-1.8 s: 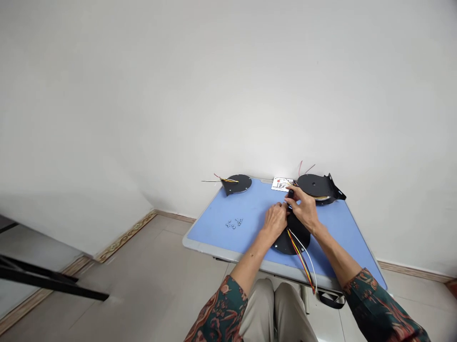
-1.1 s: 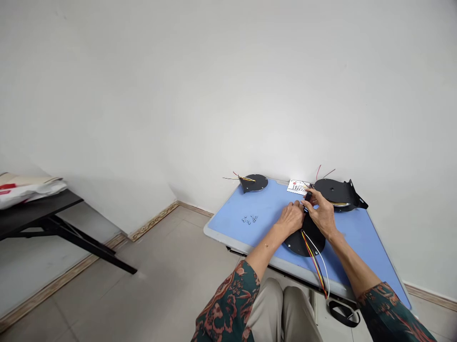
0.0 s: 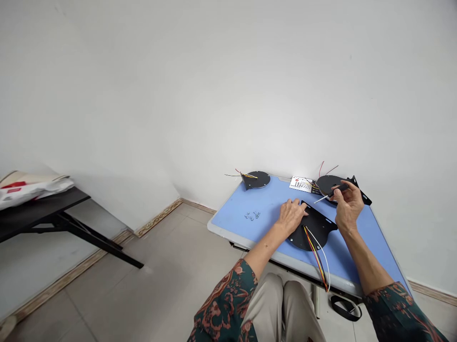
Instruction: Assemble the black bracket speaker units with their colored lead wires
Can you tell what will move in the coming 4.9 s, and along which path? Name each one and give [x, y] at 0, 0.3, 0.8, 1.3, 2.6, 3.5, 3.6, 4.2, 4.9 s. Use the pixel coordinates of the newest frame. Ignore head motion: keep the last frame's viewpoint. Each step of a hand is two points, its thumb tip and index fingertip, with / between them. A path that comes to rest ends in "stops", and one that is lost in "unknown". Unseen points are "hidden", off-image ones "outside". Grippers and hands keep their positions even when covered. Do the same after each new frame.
black-handled screwdriver: [333, 193] [332, 193] [333, 192] [334, 192] [339, 220] [312, 191] stops
left hand: [306, 213]/[303, 211] [301, 211]/[305, 210] [302, 209]/[303, 209] [303, 209]/[300, 208] [299, 233]/[291, 217] [297, 206]/[304, 202] stops
right hand: [335, 189]/[342, 182] [334, 189]/[341, 182] [334, 189]/[341, 182] [334, 189]/[341, 182] [336, 214]/[331, 207] [312, 189]/[313, 183] [312, 189]/[313, 184] [310, 191]/[311, 185] [307, 190]/[309, 185]

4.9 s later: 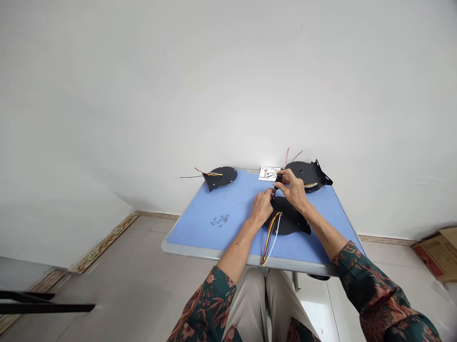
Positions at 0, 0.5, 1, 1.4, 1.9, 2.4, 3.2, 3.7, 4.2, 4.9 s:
black bracket plate with colored wires: [286, 217] [287, 217] [287, 216] [287, 217] [291, 231] stops
black-handled screwdriver: [277, 181] [279, 182] [274, 182] [275, 182] [277, 191] [280, 193] stops
left hand: [268, 199]/[276, 194] [271, 197]/[277, 194] [273, 196]/[277, 194] [277, 197]/[280, 196] [280, 204]/[282, 203] [277, 205]/[282, 203] [277, 206]/[282, 208] [274, 208]/[283, 208] [276, 206]/[281, 207] [281, 206]/[280, 204]
right hand: [274, 181]/[276, 176] [279, 183]/[276, 176] [273, 185]/[270, 174] [278, 181]/[271, 172] [275, 187]/[277, 181] [284, 190]/[277, 183] [277, 191]/[276, 187] [283, 192]/[280, 185] [278, 191]/[275, 184] [281, 193]/[275, 184]

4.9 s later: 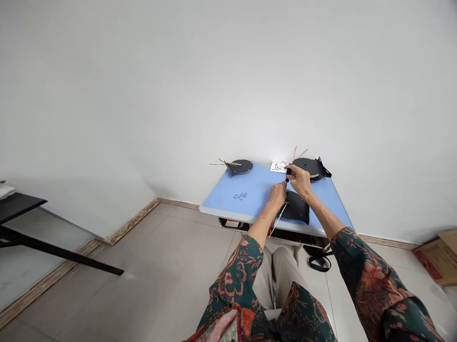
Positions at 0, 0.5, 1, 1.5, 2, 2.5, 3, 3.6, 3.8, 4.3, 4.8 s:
black-handled screwdriver: [288, 176] [309, 181] [310, 185] [303, 189] [309, 196] [295, 173] [294, 174] [288, 171] stops
left hand: [287, 190]/[286, 189] [285, 188]/[283, 189] [246, 192]/[245, 193] [287, 219]/[276, 200] [270, 203]/[275, 194] [280, 183]/[283, 179] [280, 186]/[285, 184] [281, 185]/[286, 184] [282, 184]/[286, 183] [286, 181]/[288, 181] [288, 182]/[289, 180]
right hand: [288, 176]/[284, 169] [313, 178]/[316, 173] [315, 182]/[317, 177] [305, 187]/[307, 182] [313, 192]/[315, 189] [297, 172]/[295, 167] [296, 173]/[293, 167] [286, 170]/[284, 164] [287, 170]/[285, 163] [287, 170]/[284, 164] [286, 168]/[288, 167]

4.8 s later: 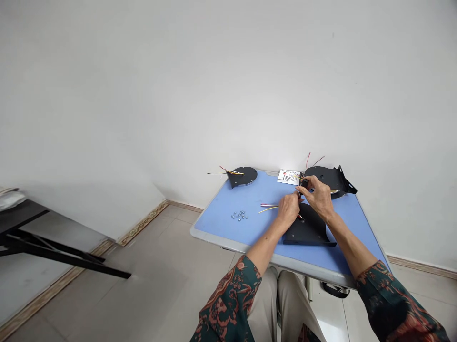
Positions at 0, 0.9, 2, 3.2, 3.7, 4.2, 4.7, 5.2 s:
black-handled screwdriver: [303, 186] [305, 186] [306, 186] [305, 188] [306, 187] [323, 182] [307, 198] [293, 197]
left hand: [299, 199]/[301, 195] [302, 200]/[303, 202] [299, 200]/[304, 204] [301, 203]/[303, 203] [301, 202]/[301, 202] [285, 194]/[285, 195] [245, 213]/[248, 216] [253, 217]/[257, 214]
right hand: [298, 184]/[300, 181] [306, 185]/[301, 180] [309, 186]/[303, 178] [305, 185]/[303, 179] [304, 186]/[301, 177] [323, 181]/[327, 171] [305, 201]/[303, 189] [292, 199]/[288, 189]

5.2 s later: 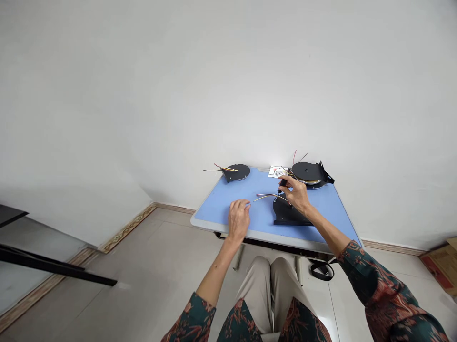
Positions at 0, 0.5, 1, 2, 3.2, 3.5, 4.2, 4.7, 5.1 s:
black-handled screwdriver: [282, 185] [280, 186] [290, 186] [295, 182] stops
left hand: [248, 205]/[251, 203] [277, 224]/[282, 220] [268, 206]/[273, 211] [287, 201]/[291, 200] [290, 197]/[293, 200] [289, 197]/[291, 200] [290, 196]/[295, 198] [289, 197]/[293, 199] [289, 199]/[291, 200]
right hand: [281, 187]/[278, 179] [280, 188]/[274, 182] [289, 186]/[285, 183] [292, 182]/[293, 180] [293, 182]/[288, 177] [289, 182]/[288, 176] [298, 183]/[291, 175] [295, 182]/[290, 174] [293, 182]/[290, 175]

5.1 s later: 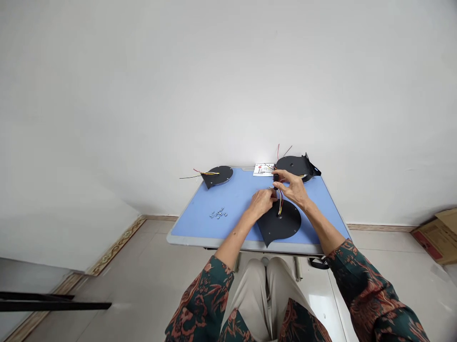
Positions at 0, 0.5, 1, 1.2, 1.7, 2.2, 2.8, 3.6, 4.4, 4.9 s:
black bracket plate with colored wires: [279, 221] [280, 221] [278, 219] [278, 219] [278, 219] [277, 218] [278, 212] [280, 208] [279, 188] [276, 181]
black-handled screwdriver: [276, 181] [290, 174] [293, 175] [313, 182] [310, 208] [310, 212] [310, 212] [310, 212] hidden hidden
round speaker body with gold interior: hidden hidden hidden hidden hidden hidden [278, 225] [280, 226] [276, 218] [269, 201]
left hand: [275, 199]/[277, 199] [276, 197]/[275, 197] [225, 207]/[227, 209] [222, 212]/[224, 213] [227, 216]/[229, 213] [266, 221]/[259, 217] [261, 213]/[262, 208] [274, 226]/[271, 213] [270, 227]/[258, 203] [263, 205]/[250, 187]
right hand: [274, 182]/[271, 174] [290, 172]/[292, 164] [295, 170]/[300, 165] [310, 179]/[317, 178] [314, 210]/[312, 205] [293, 218]/[303, 228] [295, 213]/[306, 217] [298, 213]/[301, 216] [296, 194]/[303, 197] [293, 186]/[299, 188]

